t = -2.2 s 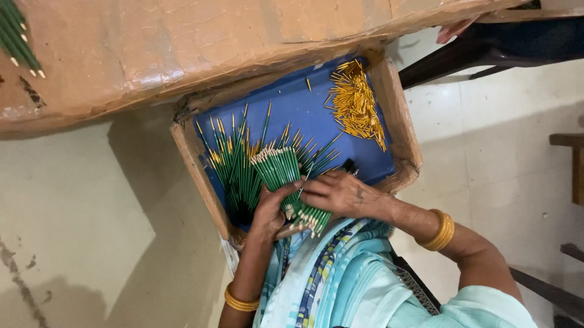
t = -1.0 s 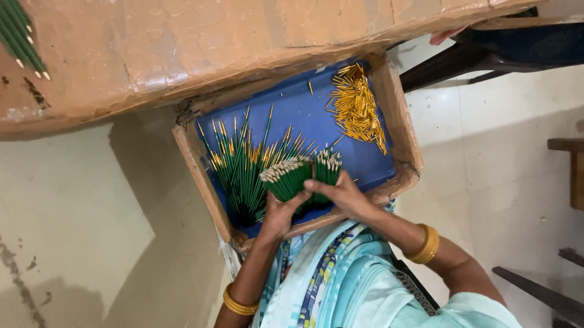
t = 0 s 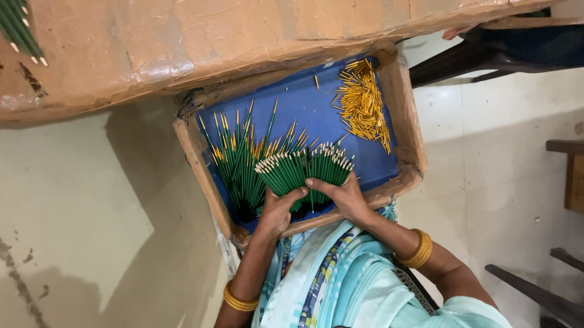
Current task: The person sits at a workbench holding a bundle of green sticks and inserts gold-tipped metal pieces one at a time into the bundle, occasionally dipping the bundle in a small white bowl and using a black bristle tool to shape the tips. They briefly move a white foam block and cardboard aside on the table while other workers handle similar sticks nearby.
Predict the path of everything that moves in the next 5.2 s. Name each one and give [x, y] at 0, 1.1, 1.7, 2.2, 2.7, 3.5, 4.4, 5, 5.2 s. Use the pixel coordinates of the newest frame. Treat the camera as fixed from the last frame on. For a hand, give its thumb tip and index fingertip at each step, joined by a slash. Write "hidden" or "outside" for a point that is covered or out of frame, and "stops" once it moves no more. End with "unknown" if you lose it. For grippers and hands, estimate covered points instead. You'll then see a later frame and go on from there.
bundle of green sticks: [304, 176] [303, 177] [308, 177] [305, 176] [299, 187] [300, 174] [297, 179] [300, 185] [304, 174]
right hand: [310, 182]/[311, 171] [313, 181]/[313, 172] [332, 170]/[335, 171] [311, 178]/[312, 168] [318, 203]/[312, 184] [301, 185]/[300, 172] [317, 193]/[318, 164] [320, 189]/[322, 168] [312, 180]/[309, 165]

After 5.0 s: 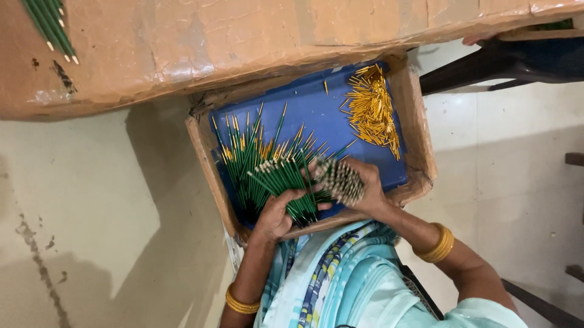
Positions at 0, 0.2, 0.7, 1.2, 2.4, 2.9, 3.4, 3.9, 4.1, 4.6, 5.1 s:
bundle of green sticks: [308, 185] [312, 175] [309, 175] [309, 172] [308, 195] [308, 195] [314, 174] [311, 199] [316, 196] [300, 142] [374, 7]
left hand: [303, 191]/[311, 170] [307, 192]/[309, 177] [305, 188]/[305, 172] [301, 188]/[302, 179] [308, 190]/[314, 169] [304, 179]/[307, 167] [310, 193]/[309, 180] [308, 196]/[317, 168] [313, 196]/[318, 168] [289, 125]/[307, 119] [422, 35]/outside
right hand: [328, 189]/[331, 169] [321, 181]/[318, 165] [320, 186]/[319, 162] [317, 178]/[314, 160] [324, 196]/[312, 190] [321, 199]/[311, 193] [312, 182]/[310, 167] [324, 215]/[309, 194] [322, 207]/[317, 186] [303, 160]/[315, 116] [335, 74]/[338, 32]

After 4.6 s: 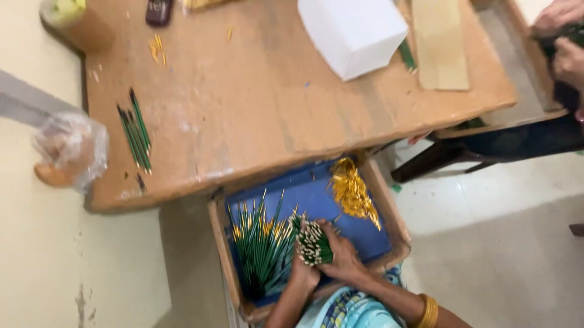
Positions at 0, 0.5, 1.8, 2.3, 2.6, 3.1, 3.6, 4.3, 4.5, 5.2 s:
bundle of green sticks: [312, 243] [349, 150] [320, 155] [297, 164] [355, 217] [371, 157] [363, 150] stops
single green stick with black end: [406, 56] [406, 56] [406, 56] [406, 56] [406, 56] [406, 56] [406, 56] hidden hidden [411, 102]
single green stick with black end: hidden [433, 106] [433, 106] [433, 106] [433, 106] [433, 106] [433, 106] [419, 105] [418, 102] [420, 98]
left hand: [301, 229]/[316, 224] [367, 171]/[332, 107] [341, 157]/[310, 116] [301, 148]/[281, 130] [356, 204]/[368, 176] [338, 166]/[319, 145] [457, 168]/[432, 140] [413, 127]/[413, 119] [414, 127]/[411, 121] [418, 116]/[419, 110]
right hand: [315, 258]/[322, 221] [331, 190]/[329, 164] [308, 179]/[301, 142] [315, 203]/[322, 157] [299, 272]/[298, 271] [350, 163]/[357, 164] [340, 138]/[355, 137] [344, 136]/[357, 132] [345, 137]/[357, 134] [347, 143]/[358, 140]

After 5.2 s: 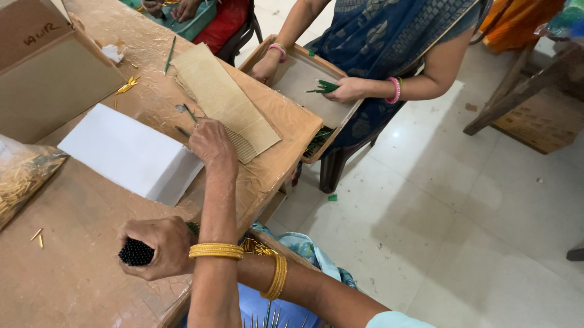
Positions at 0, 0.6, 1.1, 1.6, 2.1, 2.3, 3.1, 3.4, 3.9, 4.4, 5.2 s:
bundle of green sticks: [153, 246] [145, 248] [139, 254] [155, 253] [167, 239] [164, 249] [162, 238] [161, 239] [164, 236] [222, 164] [222, 167]
white cardboard box: [130, 154] [130, 154] [130, 154] [130, 154] [130, 154] [130, 154] [130, 154] [130, 154] [130, 154] [130, 154] [108, 173]
single green stick with black end: [186, 135] [198, 147] stops
left hand: [211, 135]/[206, 131] [203, 184]/[187, 167] [184, 257]/[152, 246] [198, 248]/[155, 236] [204, 230]/[163, 221] [199, 236]/[144, 227] [196, 237]/[173, 224] [194, 236]/[173, 224] [199, 231]/[161, 215] [166, 192]/[140, 182] [150, 206]/[75, 205]
right hand: [119, 263]/[131, 248] [116, 264]/[125, 248] [110, 276]/[121, 257] [131, 287]/[137, 272] [134, 224]/[137, 245] [128, 245]/[110, 256] [145, 270]/[138, 257] [137, 267]/[140, 253] [133, 268]/[133, 249] [198, 151]/[208, 146] [199, 157]/[211, 150]

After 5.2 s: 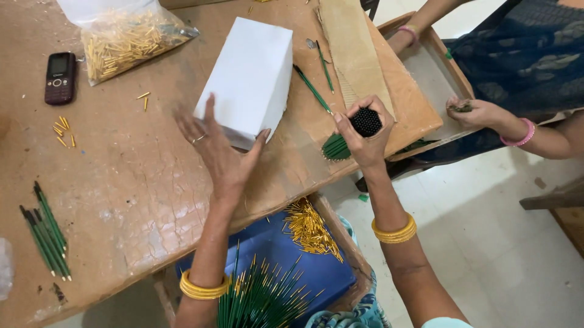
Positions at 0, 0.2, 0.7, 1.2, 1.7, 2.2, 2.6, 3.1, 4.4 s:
bundle of green sticks: [352, 134] [348, 131] [355, 112] [273, 60] [268, 68] [271, 68] [285, 45] [379, 17] [267, 67]
white cardboard box: [246, 84] [238, 78] [193, 50] [160, 55] [170, 50] [181, 46] [174, 45] [255, 63] [197, 53]
left hand: [268, 133]/[220, 99] [258, 126]/[195, 99] [186, 110]/[182, 108] [155, 126]/[173, 108] [164, 118]/[177, 101] [178, 116]/[188, 102] [178, 116]/[184, 105] [262, 111]/[210, 87] [177, 123]/[187, 110]
right hand: [337, 113]/[352, 113] [334, 112]/[349, 111] [350, 85]/[363, 83] [254, 38]/[268, 36] [249, 51]/[260, 51] [251, 53]/[263, 52] [276, 16]/[287, 17] outside [246, 48]/[259, 47]

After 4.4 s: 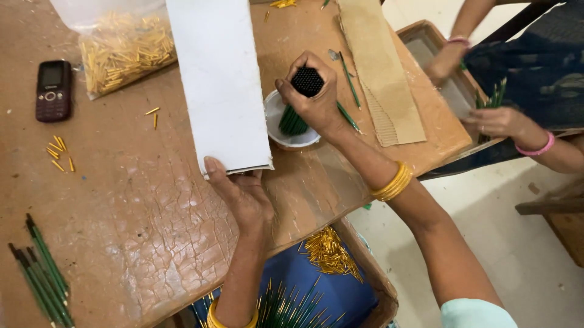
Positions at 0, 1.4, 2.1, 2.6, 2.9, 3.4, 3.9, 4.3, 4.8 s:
bundle of green sticks: [300, 100] [406, 77] [410, 79] [413, 82] [413, 84] stops
white cardboard box: [219, 82] [240, 91] [246, 87] [246, 84] [247, 87] [247, 87] [246, 87] [248, 88] [242, 90]
left hand: [206, 167]/[210, 145] [242, 171]/[230, 160] [255, 170]/[235, 157] [254, 167]/[234, 156] [253, 167]/[234, 156] [253, 169]/[232, 157] [253, 169]/[232, 158] [253, 169]/[234, 157] [251, 173]/[227, 162]
right hand: [278, 79]/[292, 79] [400, 42]/[412, 48] [408, 45]/[420, 51] [407, 51]/[419, 58] [408, 54]/[418, 62] [409, 55]/[419, 61] [407, 55]/[418, 63] stops

